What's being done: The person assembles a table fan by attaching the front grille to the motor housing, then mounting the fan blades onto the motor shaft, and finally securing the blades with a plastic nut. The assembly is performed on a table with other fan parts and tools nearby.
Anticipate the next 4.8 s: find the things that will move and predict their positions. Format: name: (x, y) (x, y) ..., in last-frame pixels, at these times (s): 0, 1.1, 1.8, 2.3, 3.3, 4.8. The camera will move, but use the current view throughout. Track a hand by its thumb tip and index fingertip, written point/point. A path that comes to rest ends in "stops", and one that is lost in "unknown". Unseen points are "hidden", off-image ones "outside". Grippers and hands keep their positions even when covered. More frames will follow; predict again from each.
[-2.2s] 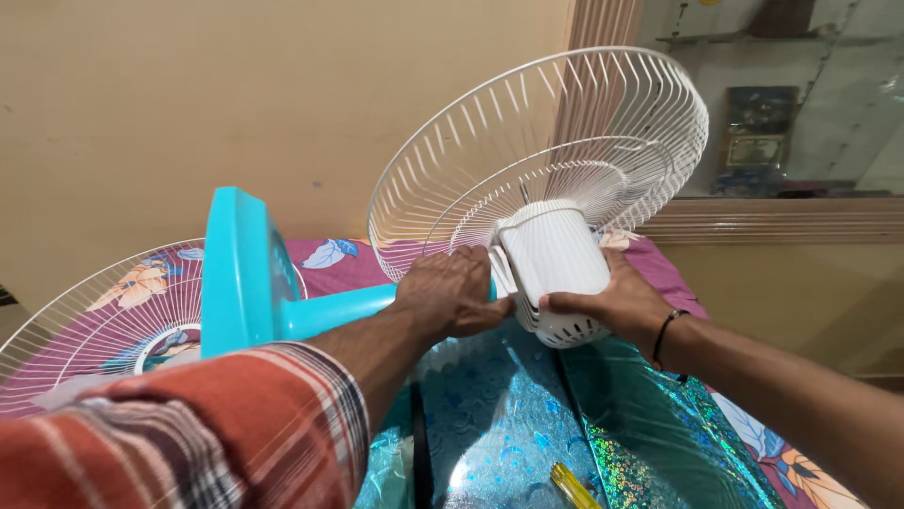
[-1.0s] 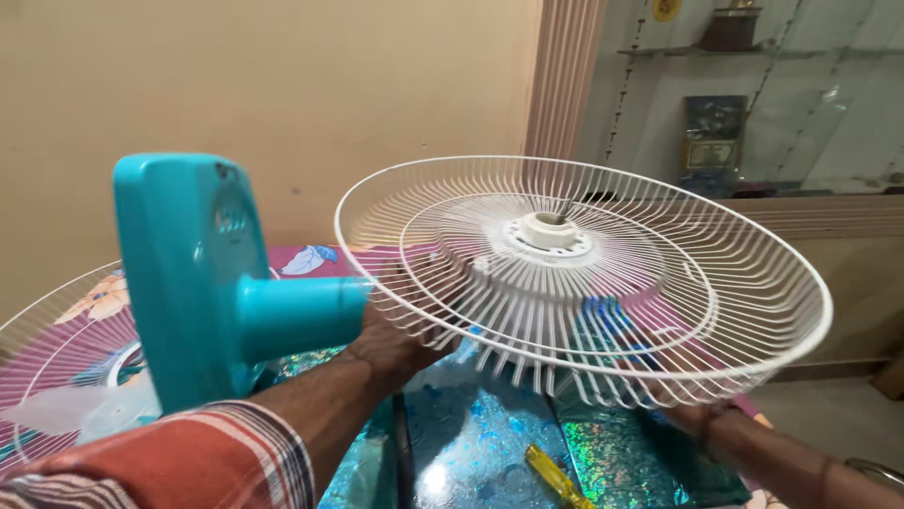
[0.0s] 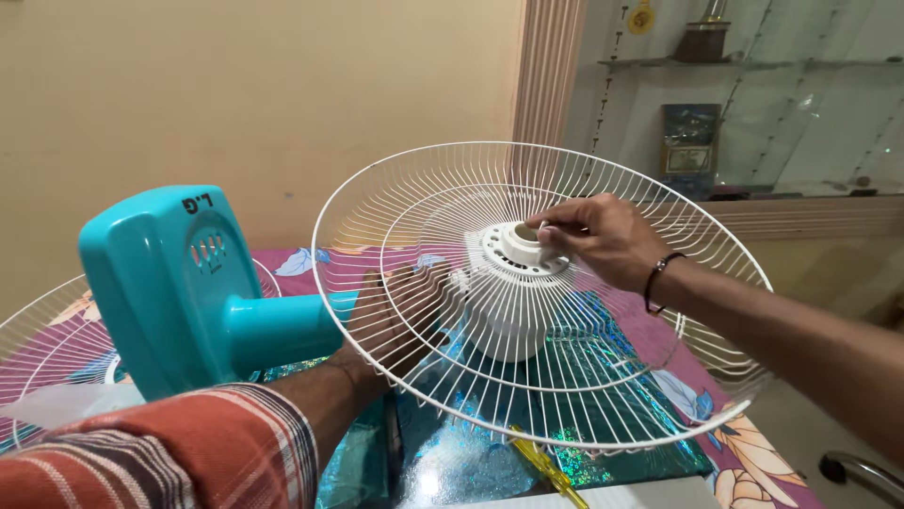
teal table fan body with white motor and grille: (508, 269) (511, 276) (486, 279) (489, 276) (478, 269) (487, 282)
left hand: (436, 327)/(448, 268) (419, 327)/(431, 292) (406, 349)/(415, 300) (372, 362)/(375, 307) (380, 248)/(371, 209) (503, 298)/(476, 233)
right hand: (548, 235)/(530, 228) (520, 229)/(536, 233) (497, 243)/(519, 237) (508, 247)/(520, 244) (502, 247)/(520, 231) (530, 275)/(537, 245)

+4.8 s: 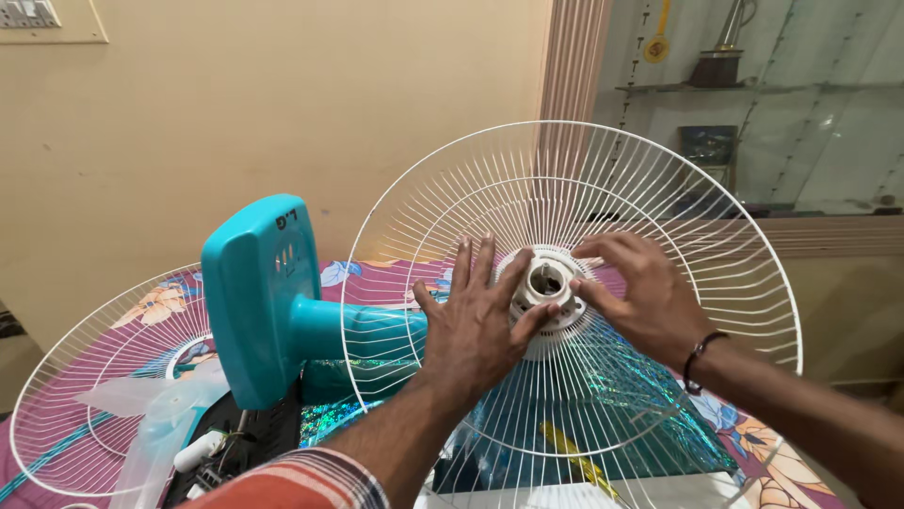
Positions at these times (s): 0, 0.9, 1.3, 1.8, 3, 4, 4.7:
teal table fan body with white motor and grille: (537, 294) (542, 277) (528, 283) (533, 286) (515, 283) stops
left hand: (551, 310)/(524, 249) (547, 289)/(539, 257) (537, 275)/(538, 277) (546, 282)/(538, 270) (420, 405)/(381, 335) (304, 384)/(280, 324) outside
right hand: (574, 289)/(581, 261) (717, 300)/(709, 296) (695, 284)/(694, 280) (699, 296)/(695, 294) (637, 377)/(667, 298) (481, 388)/(512, 327) (353, 394)/(355, 386)

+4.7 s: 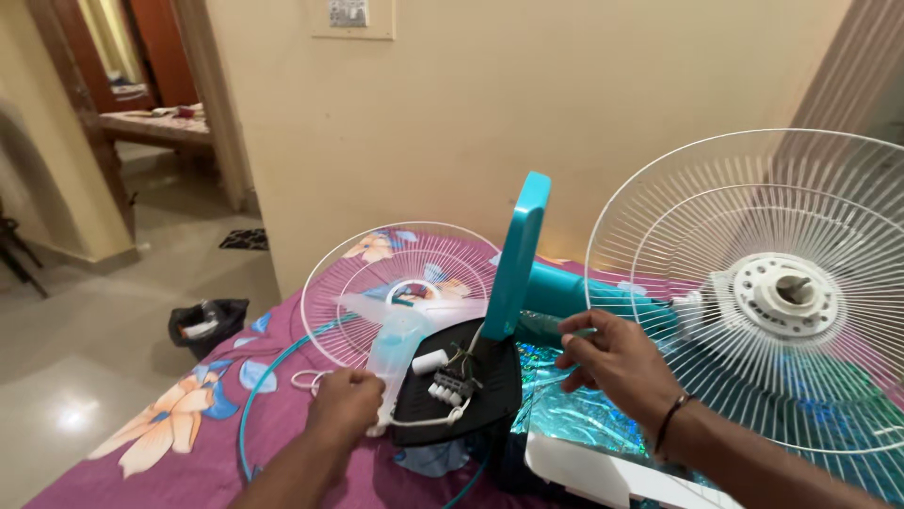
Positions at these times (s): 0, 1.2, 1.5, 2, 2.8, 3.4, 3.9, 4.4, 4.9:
translucent white three-blade fan propeller: (403, 325) (406, 313) (395, 287) (380, 280) (374, 194) (396, 171) (396, 184) (461, 186) (621, 248)
left hand: (383, 382)/(382, 388) (393, 345)/(400, 363) (374, 322)/(395, 326) (355, 322)/(372, 329) (335, 255)/(355, 257) (326, 208)/(338, 233) (318, 212)/(329, 246) (293, 180)/(289, 174) (471, 187)/(467, 166)
right hand: (568, 336)/(562, 334) (523, 353)/(520, 358) (500, 345)/(500, 352) (495, 375)/(503, 363) (449, 265)/(454, 230) (423, 223)/(436, 133) (405, 231)/(419, 135) (457, 234)/(494, 134) (600, 302)/(668, 264)

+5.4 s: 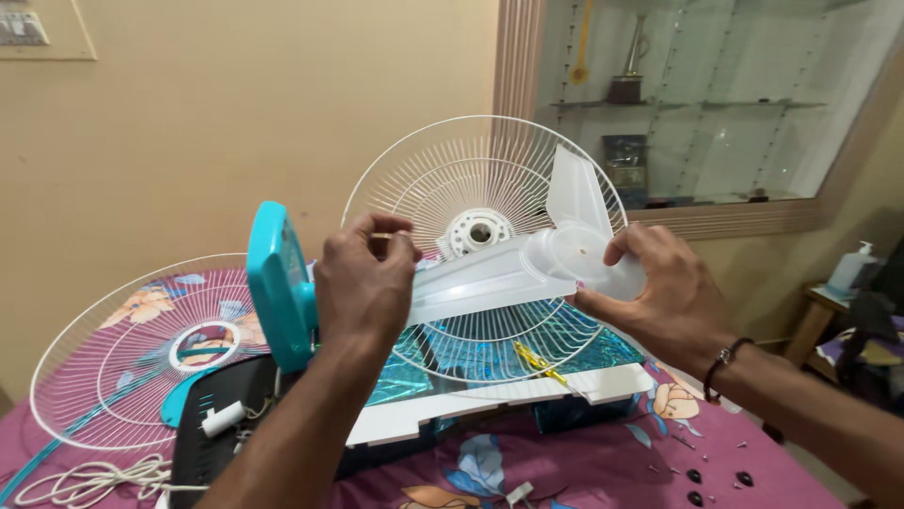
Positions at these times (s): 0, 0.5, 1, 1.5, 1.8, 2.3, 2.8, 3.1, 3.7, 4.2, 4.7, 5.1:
translucent white three-blade fan propeller: (581, 252) (583, 235) (533, 206) (512, 221) (516, 195) (527, 201) (533, 197) (536, 192) (472, 139) (459, 159) (509, 182) (519, 178)
left hand: (399, 237)/(404, 230) (464, 231)/(465, 222) (426, 216)/(422, 214) (401, 208)/(398, 205) (417, 207)/(397, 179) (465, 212)/(417, 204) (553, 215)/(513, 202) (586, 203)/(510, 195) (482, 164)/(449, 146) (448, 181)/(461, 180) (497, 204)/(505, 211) (483, 165)/(441, 162)
right hand: (577, 301)/(615, 267) (575, 279)/(601, 238) (530, 249)/(560, 195) (548, 217)/(539, 218) (539, 189)/(537, 189) (549, 191)/(535, 204) (555, 196)/(539, 210) (565, 176)/(547, 194) (544, 195)/(530, 173) (549, 166)/(543, 165) (528, 176)/(506, 176) (535, 177)/(517, 180)

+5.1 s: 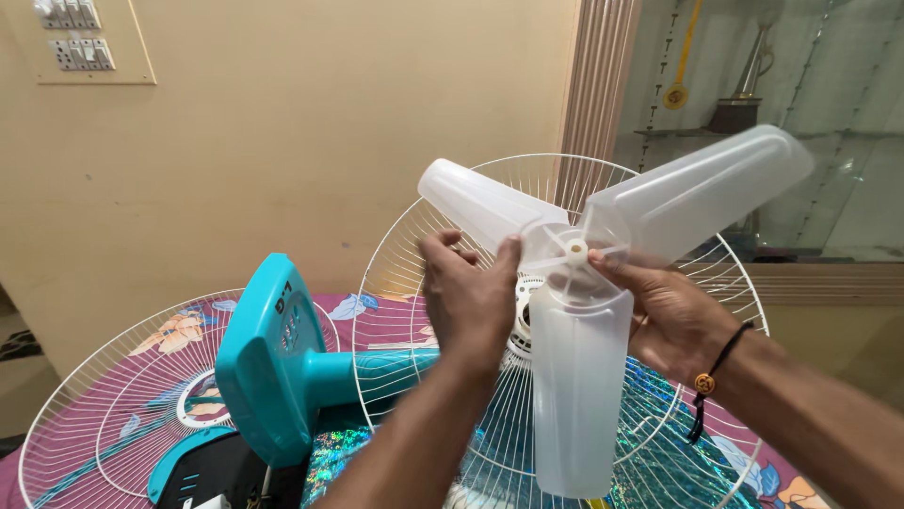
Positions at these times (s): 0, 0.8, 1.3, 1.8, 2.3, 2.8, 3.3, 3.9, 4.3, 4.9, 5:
translucent white three-blade fan propeller: (576, 252) (581, 217) (583, 218) (570, 191) (547, 226) (571, 200) (603, 201) (594, 205) (592, 232) (549, 293) (550, 296)
left hand: (525, 238)/(469, 228) (568, 223)/(559, 212) (563, 222)/(558, 215) (553, 184)/(565, 192) (530, 242)/(547, 233) (434, 250)/(459, 260) (550, 324)/(517, 303) (547, 317)/(534, 317) (543, 320)/(539, 320) (528, 333)/(519, 317) (528, 332)/(516, 331)
right hand: (600, 256)/(574, 253) (658, 250)/(604, 235) (551, 289)/(542, 194) (541, 244)/(576, 143) (557, 304)/(542, 140) (585, 273)/(565, 159) (604, 256)/(611, 176) (598, 262)/(604, 176) (590, 303)/(596, 197) (558, 360)/(550, 252) (557, 364)/(552, 252)

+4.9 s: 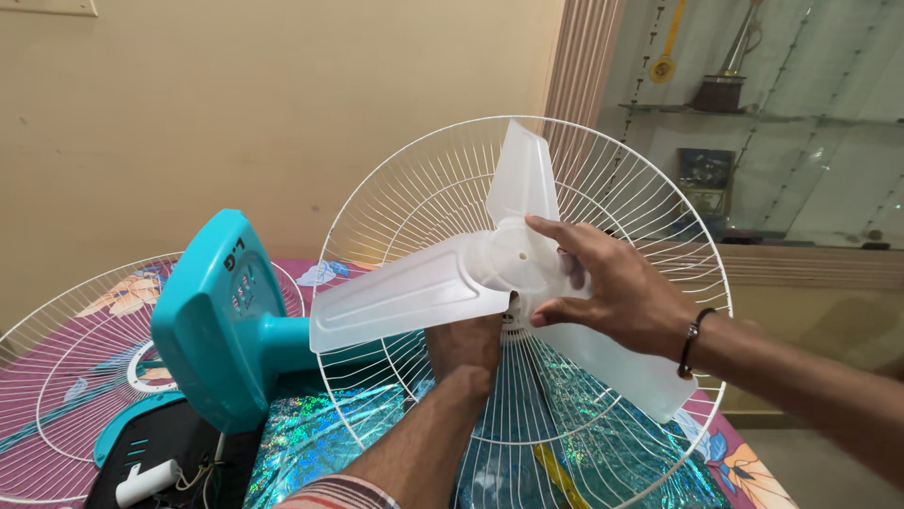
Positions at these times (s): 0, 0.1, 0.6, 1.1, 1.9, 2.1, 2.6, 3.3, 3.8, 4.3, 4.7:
translucent white three-blade fan propeller: (520, 259) (521, 261) (521, 266) (522, 271) (520, 274) (521, 280) stops
left hand: (498, 301)/(490, 285) (498, 300)/(486, 299) (505, 299)/(487, 304) (503, 302)/(482, 309) (503, 392)/(496, 358) (495, 334)/(484, 308) (504, 285)/(481, 248) (510, 285)/(480, 235) (528, 285)/(501, 291) (531, 283)/(504, 305) (531, 282)/(501, 307)
right hand: (525, 328)/(524, 216) (524, 331)/(526, 217) (533, 334)/(527, 222) (531, 336)/(528, 230) (530, 337)/(530, 235) (529, 340)/(528, 240) (532, 339)/(533, 251) (532, 338)/(531, 247) (535, 341)/(536, 252) (523, 340)/(539, 260) (526, 345)/(540, 263)

